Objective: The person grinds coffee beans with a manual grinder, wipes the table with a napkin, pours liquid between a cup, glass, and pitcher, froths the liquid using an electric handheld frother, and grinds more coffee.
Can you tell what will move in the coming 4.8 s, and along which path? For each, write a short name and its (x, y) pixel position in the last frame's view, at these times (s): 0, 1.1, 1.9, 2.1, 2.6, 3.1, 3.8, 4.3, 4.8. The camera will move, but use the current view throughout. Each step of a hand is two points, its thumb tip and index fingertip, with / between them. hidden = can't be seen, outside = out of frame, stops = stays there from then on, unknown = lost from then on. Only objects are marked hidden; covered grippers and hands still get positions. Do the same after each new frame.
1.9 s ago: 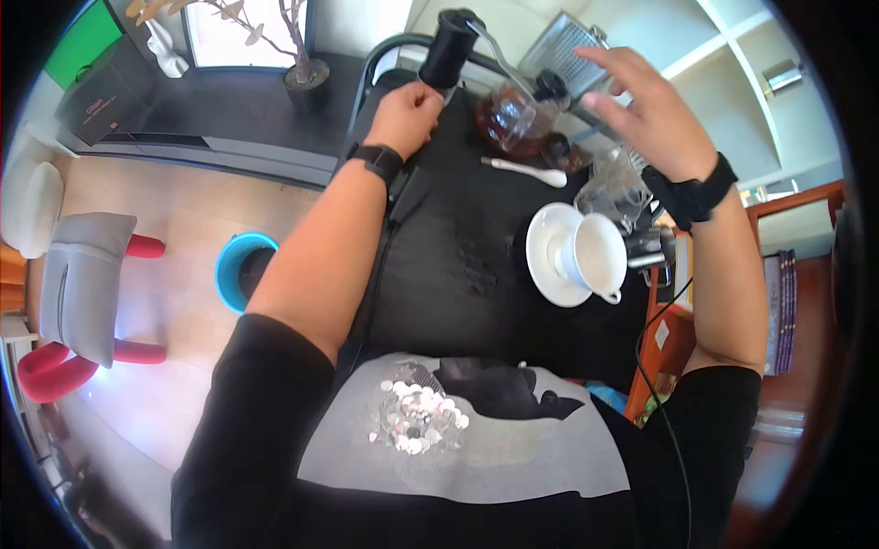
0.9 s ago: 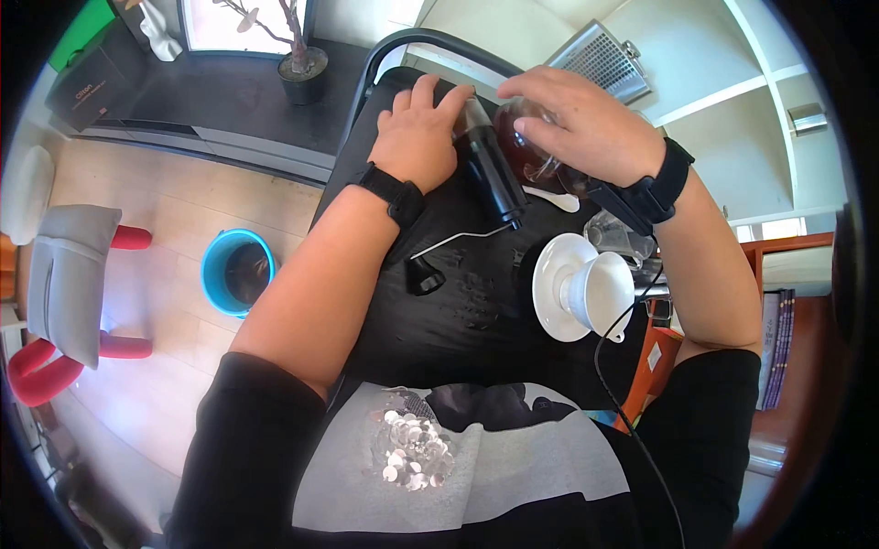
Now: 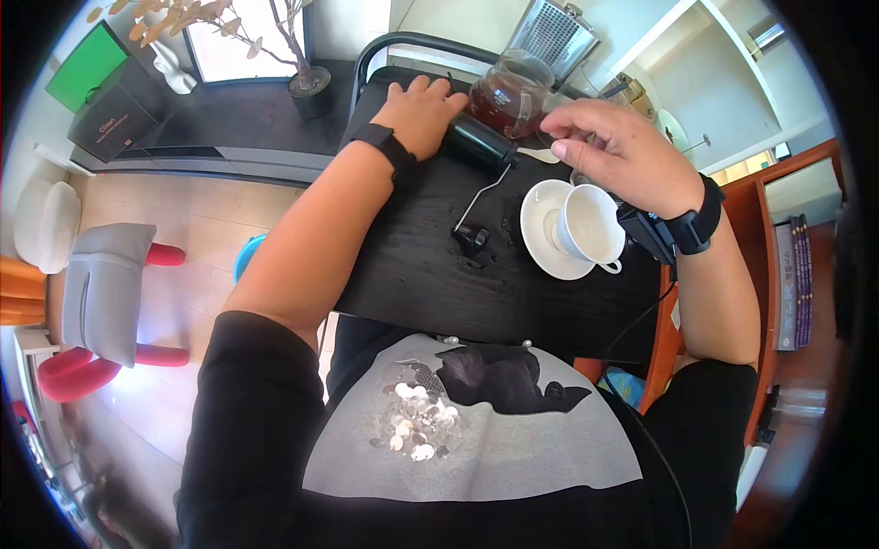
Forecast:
black manual coffee grinder: (474, 140) (450, 64) (461, 73) (460, 72) (440, 66) (459, 69) (444, 70) (459, 75) (460, 74)
left hand: (432, 120)/(459, 99) (464, 107)/(447, 72) (463, 109)/(442, 72) (463, 108)/(442, 72) (461, 105)/(440, 70) (463, 105)/(439, 67) (468, 111)/(446, 76) (472, 112)/(456, 83) (470, 110)/(453, 82)
right hand: (563, 146)/(556, 129) (527, 127)/(497, 78) outside outside (495, 140)/(459, 104) outside (520, 155)/(486, 114) (383, 1)/outside (564, 58)/(560, 40)

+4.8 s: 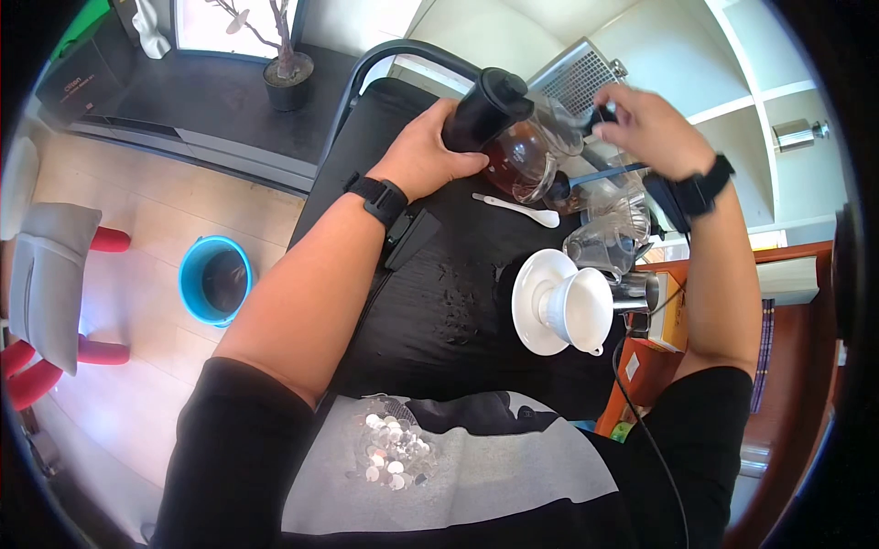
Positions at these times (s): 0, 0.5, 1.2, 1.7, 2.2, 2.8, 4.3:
right hand: (604, 129)/(604, 106) (421, 167)/(405, 117) (576, 82)/(579, 64) (524, 242)/(517, 192) unknown

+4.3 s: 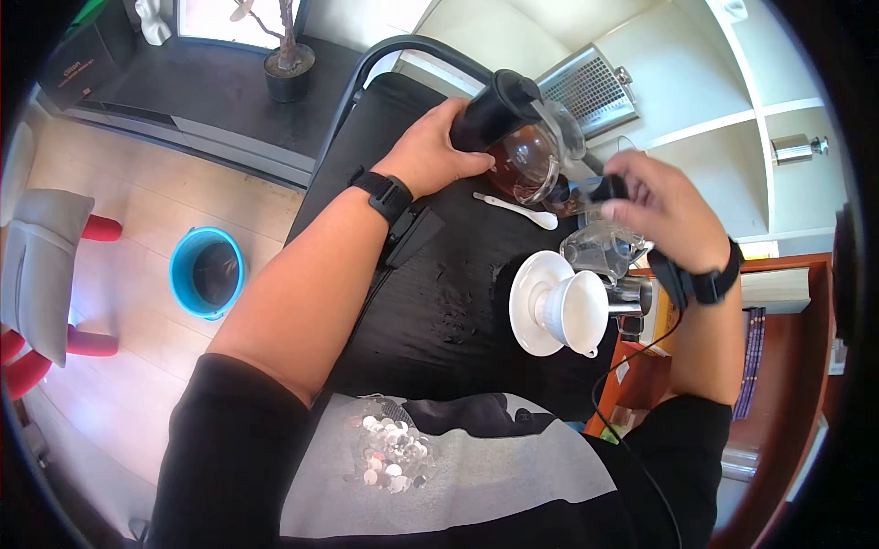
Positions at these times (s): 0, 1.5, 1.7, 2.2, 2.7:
right hand: (612, 211)/(614, 176) (594, 253)/(599, 210) (495, 228)/(490, 168) (459, 1)/outside (568, 67)/(576, 47)

